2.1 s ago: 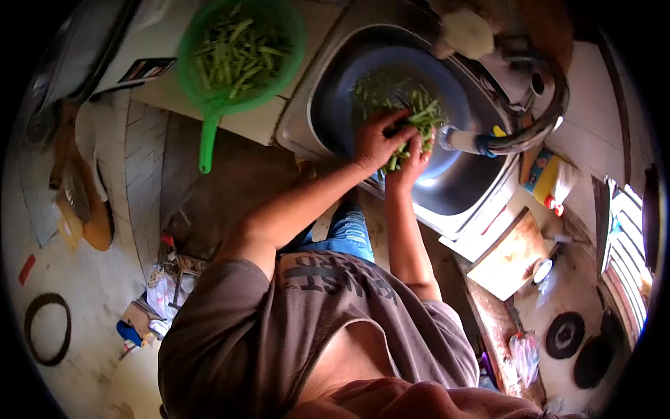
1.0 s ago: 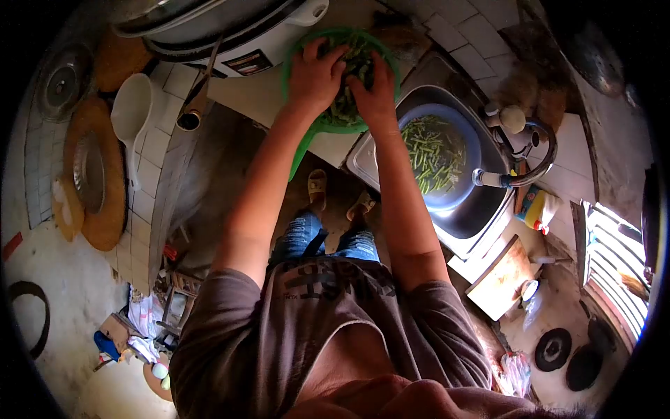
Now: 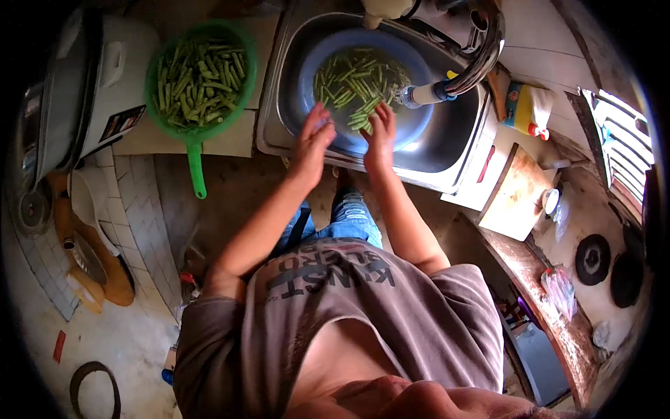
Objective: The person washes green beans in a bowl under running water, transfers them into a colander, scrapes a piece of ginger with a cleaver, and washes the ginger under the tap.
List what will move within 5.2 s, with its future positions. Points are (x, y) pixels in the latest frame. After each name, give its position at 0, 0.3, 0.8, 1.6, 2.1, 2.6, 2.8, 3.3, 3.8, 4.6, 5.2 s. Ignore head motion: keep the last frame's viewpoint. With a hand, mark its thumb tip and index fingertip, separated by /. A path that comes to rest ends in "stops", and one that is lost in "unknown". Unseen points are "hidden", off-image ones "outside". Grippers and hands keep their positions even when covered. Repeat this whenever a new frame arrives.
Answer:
second handful of green beans: (357, 84) (357, 84) (370, 60) (365, 95) (153, 99) (139, 115) hidden hidden hidden hidden hidden
small bunch of green beans: hidden hidden hidden hidden (356, 90) (356, 90) (356, 90) (356, 90) (356, 90) (368, 108) (365, 110)
left hand: (330, 126)/(326, 109) (337, 100)/(319, 100) (342, 53)/(339, 48) (367, 99)/(364, 90) (161, 76)/(162, 62) (154, 73)/(164, 56) (157, 83)/(163, 63) (143, 105)/(141, 79) (347, 96)/(352, 84) (369, 98)/(368, 97) (359, 99)/(366, 107)
right hand: (373, 115)/(380, 103) (397, 113)/(383, 116) (404, 60)/(388, 48) (380, 95)/(373, 85) (170, 63)/(170, 52) (145, 65)/(161, 53) (141, 83)/(168, 50) (187, 106)/(171, 73) (389, 99)/(392, 85) (377, 101)/(375, 101) (355, 130)/(353, 107)

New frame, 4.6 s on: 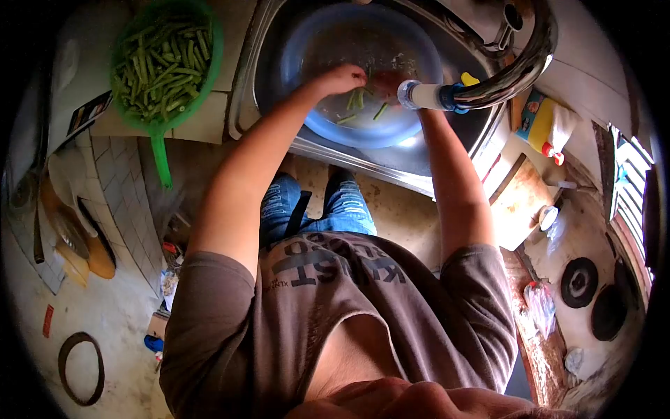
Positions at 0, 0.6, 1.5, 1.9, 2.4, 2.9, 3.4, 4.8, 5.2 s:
left hand: (367, 83)/(366, 81) (354, 84)/(362, 94) (165, 50)/(160, 41) (163, 61)/(159, 42) (165, 64)/(159, 50) (332, 101)/(336, 95) (340, 92)/(349, 97) (326, 88)/(332, 97) (324, 86)/(330, 97)
right hand: (376, 87)/(375, 87) (342, 124)/(342, 97) (379, 104)/(380, 94) (365, 115)/(364, 110) (406, 58)/(404, 52) (357, 99)/(356, 95) (368, 97)/(365, 94) (355, 96)/(353, 83) (373, 59)/(382, 46)

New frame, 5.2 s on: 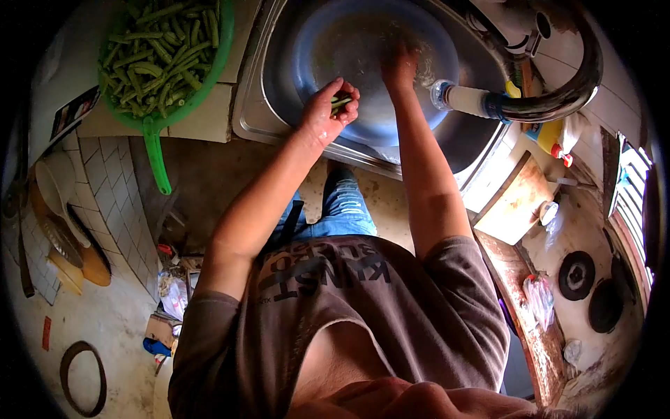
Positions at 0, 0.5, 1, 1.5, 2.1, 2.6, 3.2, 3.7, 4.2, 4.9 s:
small bunch of green bean pieces: (339, 104) (339, 103) (336, 102) (328, 99) (333, 96) (334, 97) (336, 100) (328, 98) stops
metal tap handle: (542, 26) (542, 26) (542, 26) (542, 26) (542, 26) (542, 26) (542, 26) (542, 26) (538, 45) (541, 30)
left hand: (340, 79)/(346, 91) (340, 80)/(346, 91) (330, 75)/(343, 83) (317, 73)/(331, 85) (324, 75)/(336, 84) (327, 75)/(338, 85) (329, 73)/(350, 77) (319, 75)/(334, 83) stops
right hand: (384, 52)/(395, 38) (379, 45)/(381, 43) (349, 93)/(348, 90) (334, 60)/(334, 45) (405, 48)/(410, 38) (388, 39)/(392, 35) (355, 101)/(352, 89) (523, 49)/(532, 35) (533, 52)/(534, 37) (385, 79)/(386, 71)

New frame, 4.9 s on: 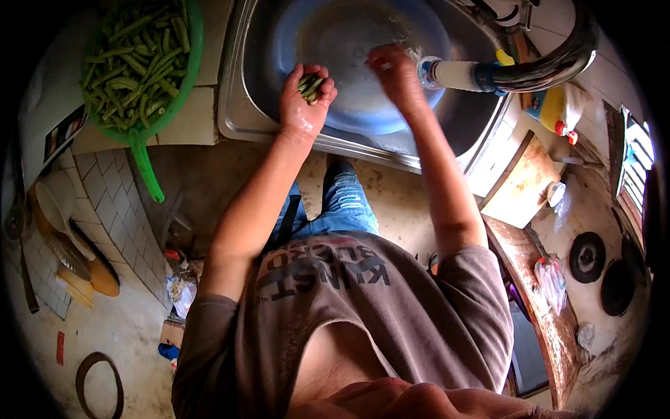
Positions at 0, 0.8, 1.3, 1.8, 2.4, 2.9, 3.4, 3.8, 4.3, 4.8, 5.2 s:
left hand: (298, 66)/(314, 70) (302, 66)/(320, 69) (299, 63)/(313, 73) (302, 64)/(324, 70) (36, 143)/(57, 114) (77, 85)/(66, 53) (320, 95)/(334, 91) (349, 93)/(353, 73) (397, 115)/(402, 103) (435, 129)/(439, 123) (436, 124)/(440, 118)
right hand: (372, 65)/(372, 56) (315, 112)/(310, 98) (372, 77)/(369, 70) (353, 85)/(353, 78) (332, 113)/(323, 108) (385, 117)/(383, 110) (414, 114)/(415, 105) (419, 129)/(420, 120) (565, 166)/(567, 160) (633, 154)/(633, 156) (632, 148)/(632, 151)

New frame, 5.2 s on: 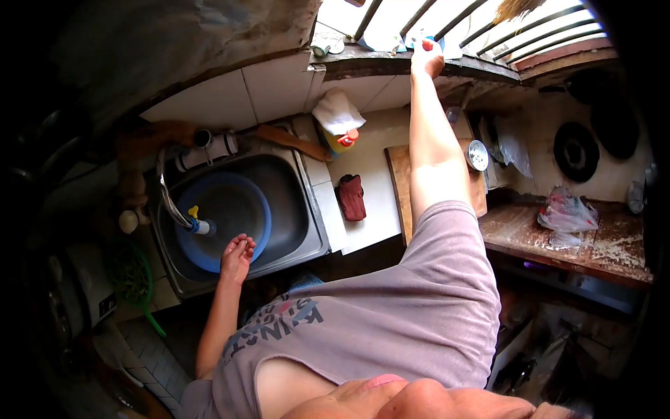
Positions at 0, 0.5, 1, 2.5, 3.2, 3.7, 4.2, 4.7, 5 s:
piece of ginger: hidden (382, 113) (309, 287) (253, 304) (249, 287) (251, 273) (301, 272) (364, 241) (404, 211)
left hand: (243, 241)/(243, 236) (253, 240)/(253, 236) (246, 283)/(247, 278) (128, 297)/(122, 290) (250, 293)/(254, 282) (247, 281)/(252, 269) (293, 277)/(303, 270) (361, 242)/(365, 237) (407, 218)/(403, 214)
right hand: (415, 41)/(421, 43) (386, 127)/(392, 117) (317, 295)/(316, 287) (258, 311)/(258, 302) (263, 300)/(261, 292) (318, 180)/(312, 173) (367, 277)/(364, 272) (449, 188)/(443, 185) (465, 120)/(457, 119)

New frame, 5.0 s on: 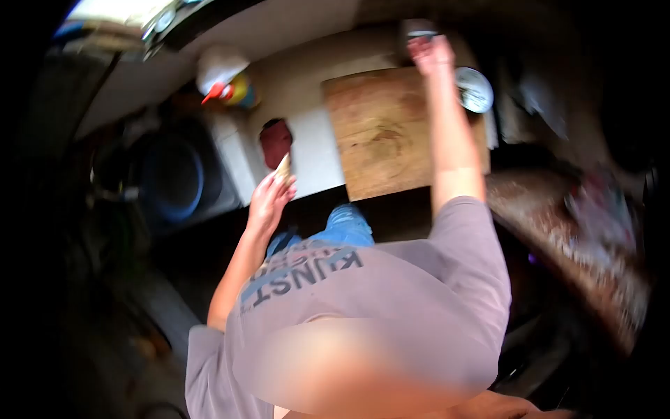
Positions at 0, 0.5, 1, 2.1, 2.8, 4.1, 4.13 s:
piece of ginger: (284, 169) (278, 164) (253, 195) (195, 281) (189, 273) (164, 230) (165, 226)
steel cleaver: (420, 34) (435, 27) (395, 110) (206, 286) (208, 273) (321, 178) (321, 178)
left hand: (280, 178)/(287, 171) (281, 174)/(279, 163) (254, 204)/(258, 197) (198, 293)/(199, 284) (185, 275)/(192, 269) (163, 234)/(162, 224) (163, 231)/(162, 221)
right hand: (437, 36)/(424, 36) (450, 22)/(432, 24) (366, 173)/(382, 143) (222, 280)/(205, 279) (223, 264)/(209, 262) (294, 155)/(294, 147) (272, 154)/(271, 147)

